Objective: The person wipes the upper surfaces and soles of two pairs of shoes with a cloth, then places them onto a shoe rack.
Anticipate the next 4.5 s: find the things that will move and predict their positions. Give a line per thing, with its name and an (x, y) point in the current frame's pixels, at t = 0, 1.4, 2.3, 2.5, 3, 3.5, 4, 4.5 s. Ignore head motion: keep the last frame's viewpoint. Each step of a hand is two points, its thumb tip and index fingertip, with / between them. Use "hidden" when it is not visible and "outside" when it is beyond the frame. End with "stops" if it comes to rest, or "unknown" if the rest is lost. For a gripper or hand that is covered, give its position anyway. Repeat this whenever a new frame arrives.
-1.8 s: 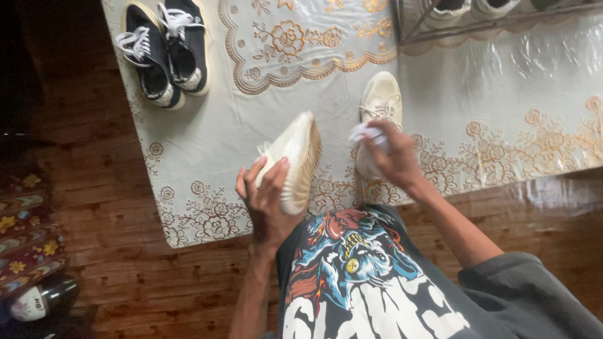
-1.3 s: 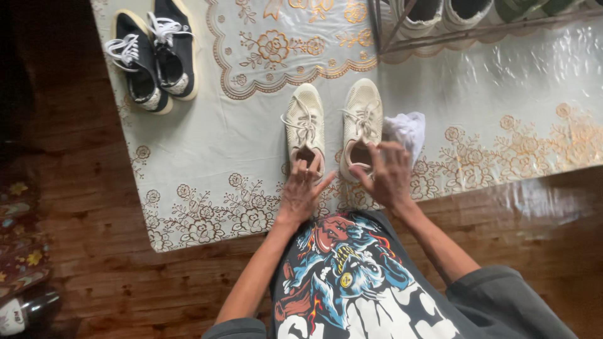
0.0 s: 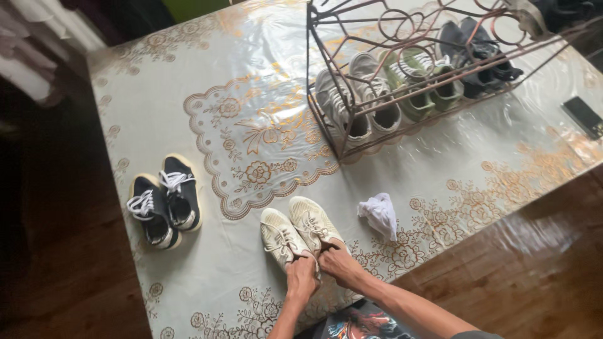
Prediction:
cream knit sneaker: (285, 241) (418, 133) (384, 16) (378, 14) (386, 30) (369, 27) stops
cream knit sneaker: (316, 227) (514, 114) outside outside (423, 21) (401, 25) stops
left hand: (313, 273)/(310, 265) (544, 161)/(548, 152) (499, 25)/(507, 7) (484, 18)/(490, 4) (476, 29)/(481, 15) (497, 29)/outside (444, 170)/(422, 167) (365, 253)/(340, 255)
right hand: (338, 268)/(329, 261) (602, 165)/(586, 153) (554, 3)/(545, 0) outside (510, 12)/(503, 6) (508, 34)/outside (481, 148)/(473, 119) (369, 240)/(353, 199)

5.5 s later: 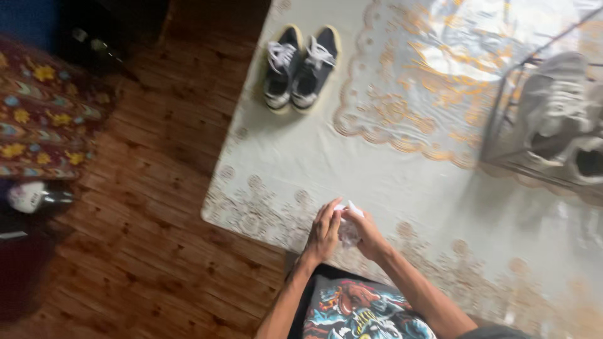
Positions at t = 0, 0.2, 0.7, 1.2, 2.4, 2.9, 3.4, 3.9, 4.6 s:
white cloth: (349, 226) (348, 220) (371, 224) (332, 222) (367, 201) (326, 216) hidden hidden (336, 216)
black sneaker with white laces: (282, 69) (282, 69) (285, 101) (292, 137) (288, 161) stops
black sneaker with white laces: (315, 68) (315, 68) (311, 94) (318, 150) (307, 149) (309, 157) (304, 156) (311, 161) (312, 168)
left hand: (338, 211)/(339, 198) (321, 155)/(311, 132) (331, 163)/(324, 147) (320, 228)/(318, 208) (324, 210)/(320, 198) (323, 185)/(324, 182) (326, 183)/(323, 179) (323, 193)/(331, 176) (330, 185)/(333, 181)
right hand: (346, 205)/(339, 208) (340, 202)/(341, 198) (369, 200)/(358, 201) (325, 224)/(325, 195) (343, 186)/(361, 176) (320, 223)/(313, 208) (321, 214)/(318, 197) (325, 221)/(325, 206) (336, 230)/(329, 213)

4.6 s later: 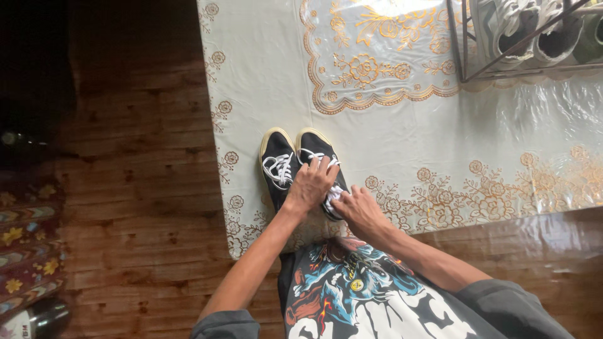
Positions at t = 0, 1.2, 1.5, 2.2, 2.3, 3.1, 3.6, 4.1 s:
white cloth: (334, 196) hidden hidden hidden (343, 168) (351, 178) (356, 185) hidden
black sneaker with white laces: (322, 170) (331, 160) (323, 159) (337, 151) (339, 150) (338, 158) (341, 162) (337, 159)
left hand: (326, 173)/(328, 169) (335, 166)/(335, 163) (331, 164)/(329, 161) (342, 158)/(341, 150) (342, 158)/(341, 151) (346, 166)/(338, 162) (349, 168)/(340, 165) (345, 165)/(339, 165)
right hand: (351, 213)/(337, 200) (336, 184)/(338, 181) (342, 177)/(341, 168) (353, 184)/(343, 167) (353, 184)/(339, 173) (347, 180)/(354, 182) (367, 196)/(363, 185) (354, 178)/(352, 170)

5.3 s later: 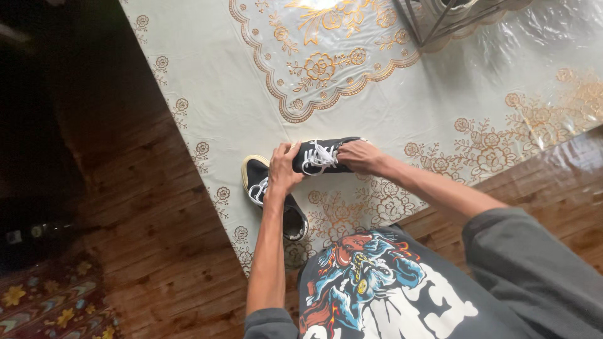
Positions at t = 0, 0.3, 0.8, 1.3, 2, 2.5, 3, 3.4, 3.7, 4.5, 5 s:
white cloth: hidden hidden (367, 158) (355, 166) (348, 167) (316, 170) (353, 176) (345, 183) (350, 187) (315, 169) (317, 174)
black sneaker with white laces: (324, 157) (323, 160) (325, 161) (323, 164) (316, 167) (316, 178) stops
left hand: (304, 177)/(300, 142) (299, 174)/(301, 137) (355, 165)/(340, 163) (334, 175)/(332, 156) (315, 184)/(318, 179) (328, 193)/(314, 174) (316, 162)/(294, 150) (301, 179)/(307, 161) (303, 179)/(302, 173) (334, 198)/(327, 187) (332, 206)/(331, 198)
right hand: (344, 162)/(349, 164) (347, 169)/(339, 168) (387, 146)/(375, 137) (357, 168)/(357, 146) (347, 180)/(347, 148) (322, 182)/(307, 157) (350, 170)/(340, 156) (343, 190)/(334, 170) (346, 194)/(339, 178) (319, 166)/(306, 150) (321, 182)/(311, 165)

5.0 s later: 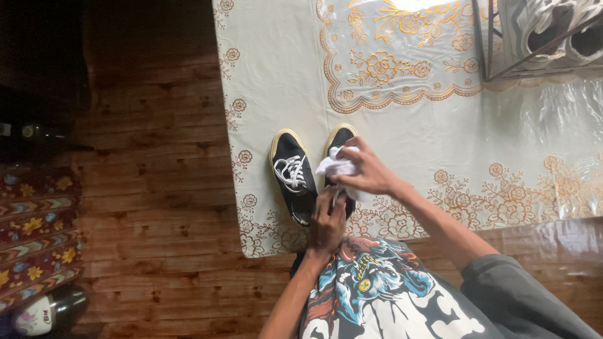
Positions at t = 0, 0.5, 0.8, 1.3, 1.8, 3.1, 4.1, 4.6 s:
white cloth: (341, 170) (332, 169) (332, 137) (349, 153) (356, 163) (359, 203) (369, 162) (357, 137)
black sneaker with white laces: (340, 171) (342, 171) (339, 172) (340, 170) (357, 180) (355, 176) (357, 147) (351, 156)
left hand: (347, 205)/(347, 198) (363, 208)/(344, 198) (358, 208)/(344, 194) (354, 213)/(341, 204) (349, 187)/(341, 198) (335, 172)/(346, 192) (343, 151)/(333, 151) (350, 152)/(354, 157)
right hand: (343, 179)/(338, 160) (343, 181)/(333, 168) (352, 149)/(339, 140) (364, 164)/(349, 145) (362, 172)/(354, 152) (363, 225)/(349, 203) (355, 169)/(368, 148) (353, 149)/(361, 114)

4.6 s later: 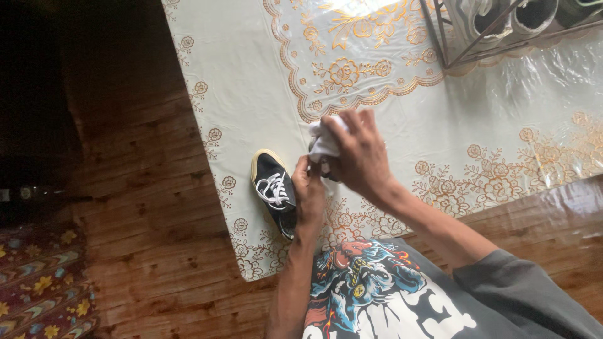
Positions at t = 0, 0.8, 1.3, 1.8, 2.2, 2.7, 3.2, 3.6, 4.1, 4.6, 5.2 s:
white cloth: (325, 143) (323, 158) (366, 173) (363, 181) (321, 172) (343, 182) (332, 211) (355, 155) (369, 156) (329, 197) (337, 199)
black sneaker with white laces: (325, 162) (302, 144) (303, 160) (323, 174) (319, 180) (362, 186) (366, 181) (352, 190) (346, 188) (340, 187) (323, 198)
left hand: (323, 158)/(329, 161) (306, 152)/(306, 144) (268, 171)/(274, 162) (315, 192)/(291, 162) (330, 198)/(299, 169) (355, 219)/(334, 190) (355, 212)/(334, 188) (359, 210)/(337, 181) (347, 216)/(324, 188) (338, 214)/(312, 191) (342, 214)/(313, 185)
right hand: (324, 155)/(324, 121) (326, 170)/(325, 158) (368, 178)/(365, 160) (360, 164)/(362, 155) (324, 162)/(326, 143) (344, 199)/(341, 178) (336, 230)/(325, 206) (355, 163)/(352, 153) (361, 149)/(361, 145) (334, 198)/(323, 178) (343, 188)/(327, 170)

